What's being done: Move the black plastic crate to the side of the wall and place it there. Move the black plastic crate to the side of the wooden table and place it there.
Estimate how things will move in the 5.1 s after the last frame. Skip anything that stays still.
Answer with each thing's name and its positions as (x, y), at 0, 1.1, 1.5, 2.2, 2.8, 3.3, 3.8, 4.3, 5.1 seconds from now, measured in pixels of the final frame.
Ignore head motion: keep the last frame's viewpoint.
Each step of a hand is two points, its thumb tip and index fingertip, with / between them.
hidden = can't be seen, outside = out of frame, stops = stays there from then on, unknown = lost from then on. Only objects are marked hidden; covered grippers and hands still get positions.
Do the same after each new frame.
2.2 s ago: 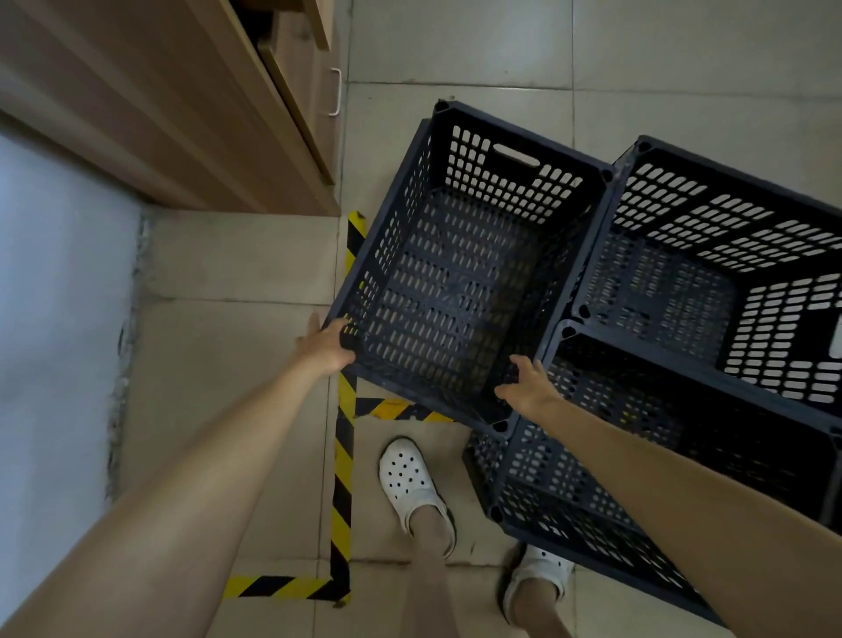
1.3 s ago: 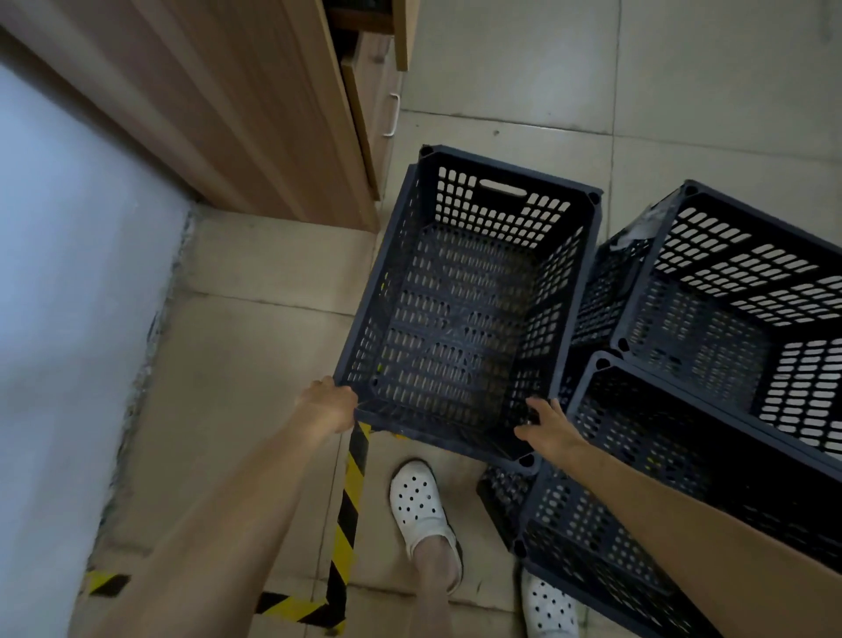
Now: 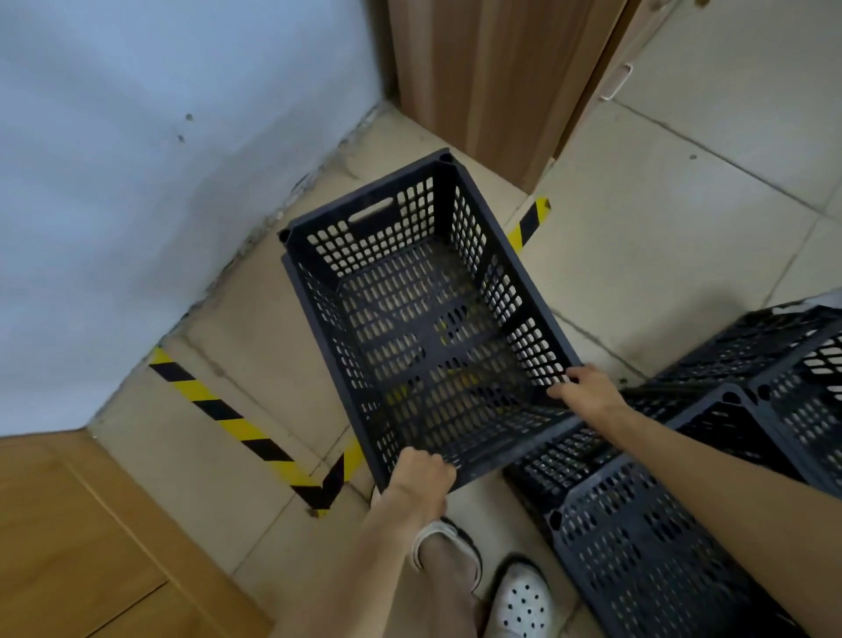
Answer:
black plastic crate: (428, 329) (350, 254) (334, 215) (343, 193) (377, 198) stops
black plastic crate: (671, 526) (671, 526) (671, 526) (671, 526) (671, 526) (671, 526) (671, 526) (725, 602) (780, 613)
left hand: (444, 484)/(440, 469) (376, 385)/(381, 377) (370, 329)/(375, 324) (437, 290)/(426, 275) (659, 318)/(645, 302) outside outside outside outside
right hand: (548, 389)/(565, 376) (442, 306)/(491, 289) (417, 250)/(466, 242) (461, 259)/(474, 249) (710, 327)/(685, 330) outside outside outside outside

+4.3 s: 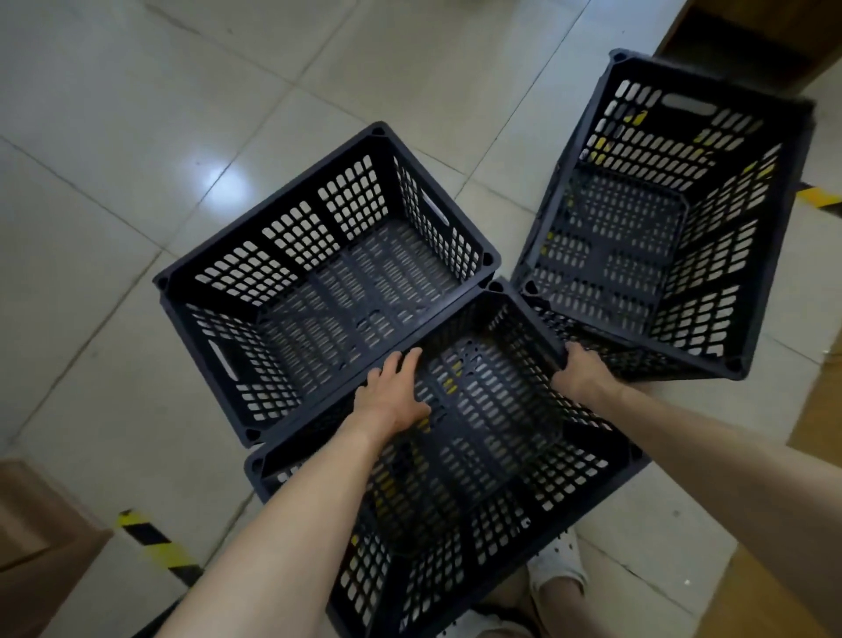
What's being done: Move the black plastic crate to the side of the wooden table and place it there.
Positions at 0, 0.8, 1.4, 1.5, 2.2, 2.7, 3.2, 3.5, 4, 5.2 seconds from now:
black plastic crate: (447, 454) (398, 515) (441, 542) (438, 547) outside outside outside outside outside outside
left hand: (427, 404)/(416, 346) (419, 383)/(428, 358) (276, 512)/(308, 459) (214, 548)/(258, 479) unknown
right hand: (551, 376)/(567, 349) (446, 450)/(462, 428) outside/(369, 577) outside/(330, 616) unknown

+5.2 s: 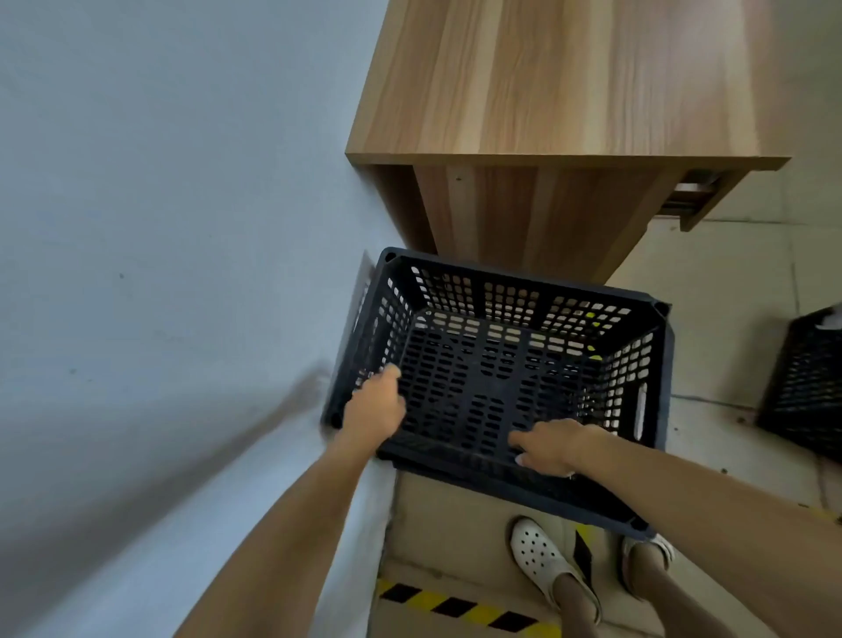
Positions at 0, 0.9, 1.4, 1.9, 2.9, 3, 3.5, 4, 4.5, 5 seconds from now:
black plastic crate: (500, 381) (508, 403) (517, 420) (506, 423) (502, 420) (501, 420) (518, 426) (514, 425) (547, 424) (610, 421)
left hand: (393, 394)/(395, 377) (437, 487)/(464, 460) (450, 513)/(473, 487) (435, 519)/(458, 488) (459, 528)/(461, 494) (459, 521)/(479, 488) (452, 497)/(501, 487) (445, 504)/(487, 493) (579, 419)/(576, 420) (836, 437)/(814, 439)
right hand: (515, 455)/(508, 435) (577, 527)/(548, 489) (591, 544)/(557, 510) (569, 556)/(545, 522) (580, 420)/(554, 378) (602, 359)/(585, 309) (612, 318)/(590, 312) (611, 321)/(589, 311) (645, 357)/(627, 317) outside

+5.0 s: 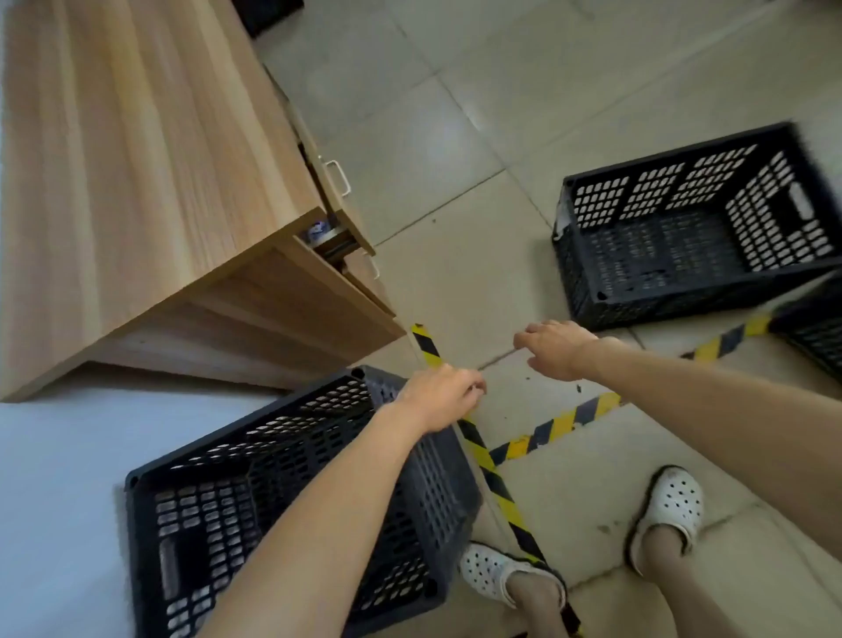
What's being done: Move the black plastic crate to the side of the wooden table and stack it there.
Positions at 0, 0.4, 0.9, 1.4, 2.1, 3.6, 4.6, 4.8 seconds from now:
black plastic crate: (691, 230) (691, 230) (691, 230) (691, 230) (691, 230) (739, 176) (560, 366) (477, 455)
left hand: (481, 388)/(484, 392) (665, 310)/(653, 313) (706, 234)/(692, 241) (657, 177)/(649, 183) (671, 229)/(668, 226) (790, 25)/(796, 4) (349, 150)/(447, 99) outside/(86, 283)
right hand: (530, 353)/(515, 339) (795, 277)/(779, 283) outside/(841, 269) (784, 175)/(763, 180) (715, 291)/(696, 283) outside (694, 105)/(625, 153) (445, 476)/(403, 335)

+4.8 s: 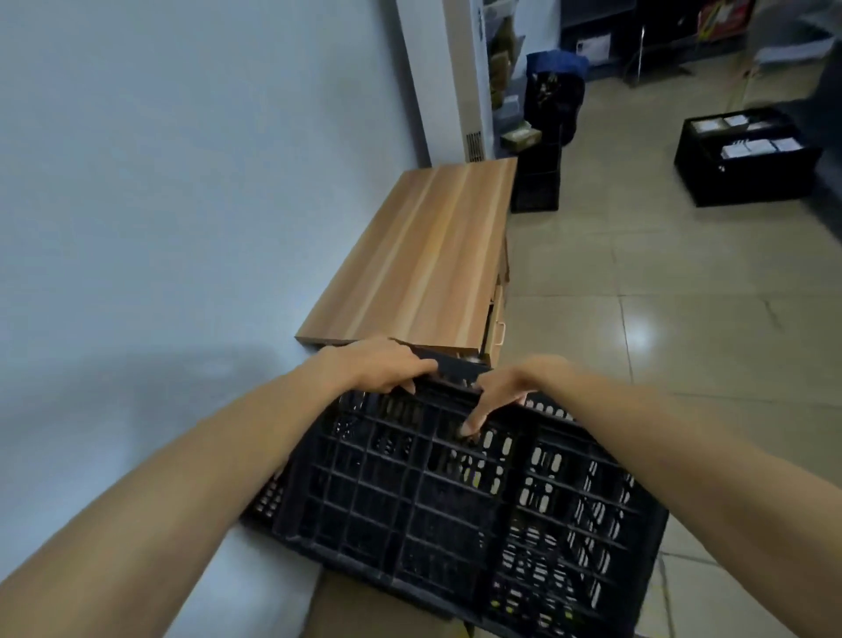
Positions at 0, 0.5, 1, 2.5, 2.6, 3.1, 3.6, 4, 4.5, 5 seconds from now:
black plastic crate: (467, 493) (356, 431) (333, 382) (278, 448) (279, 448) (286, 438) (281, 441) (276, 444) stops
left hand: (395, 370)/(430, 370) (281, 339)/(306, 337) (247, 349)/(264, 347) (178, 495)/(188, 483) (180, 498)/(188, 483) (188, 492)/(177, 472) (182, 500)/(167, 474) (184, 504)/(180, 475) (279, 443)/(280, 438) (466, 421)/(471, 415)
right hand: (459, 433)/(469, 417) (333, 384)/(340, 390) (299, 376)/(308, 376) (233, 506)/(237, 501) (242, 507)/(241, 499) (260, 501)/(255, 490) (256, 510)/(253, 501) (232, 531)/(254, 499) (311, 499)/(324, 497) (502, 495)/(505, 492)

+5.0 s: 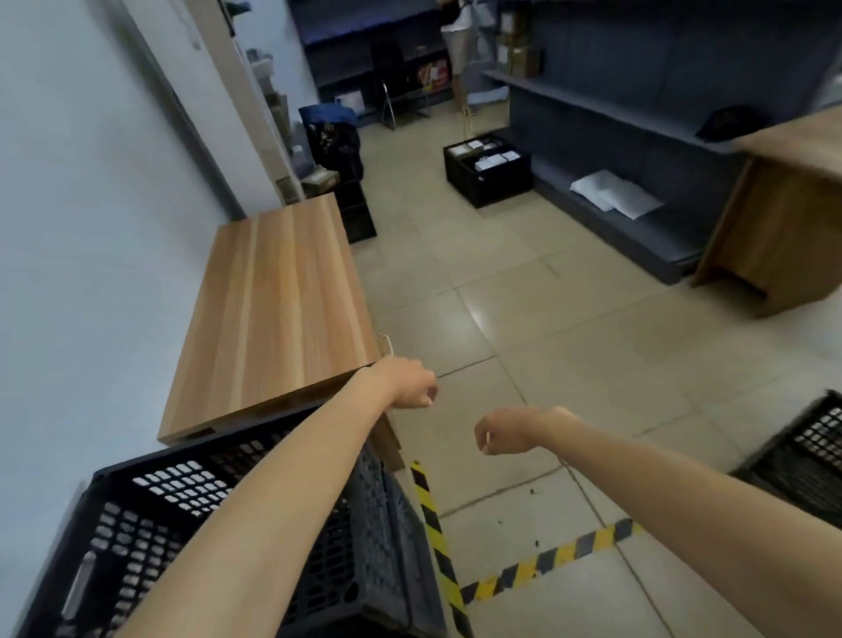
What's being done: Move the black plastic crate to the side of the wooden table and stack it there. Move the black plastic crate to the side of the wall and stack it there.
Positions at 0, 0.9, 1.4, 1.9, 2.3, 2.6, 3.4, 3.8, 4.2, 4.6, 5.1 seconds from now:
black plastic crate: (803, 460) (803, 460) (803, 460) (803, 460) (803, 460) (803, 460) outside outside outside outside outside
left hand: (432, 399)/(430, 396) (816, 366)/(807, 368) outside outside outside outside (813, 484)/(821, 488) outside outside outside outside
right hand: (486, 447)/(483, 447) outside outside outside outside outside (816, 553)/(814, 551) outside outside outside outside

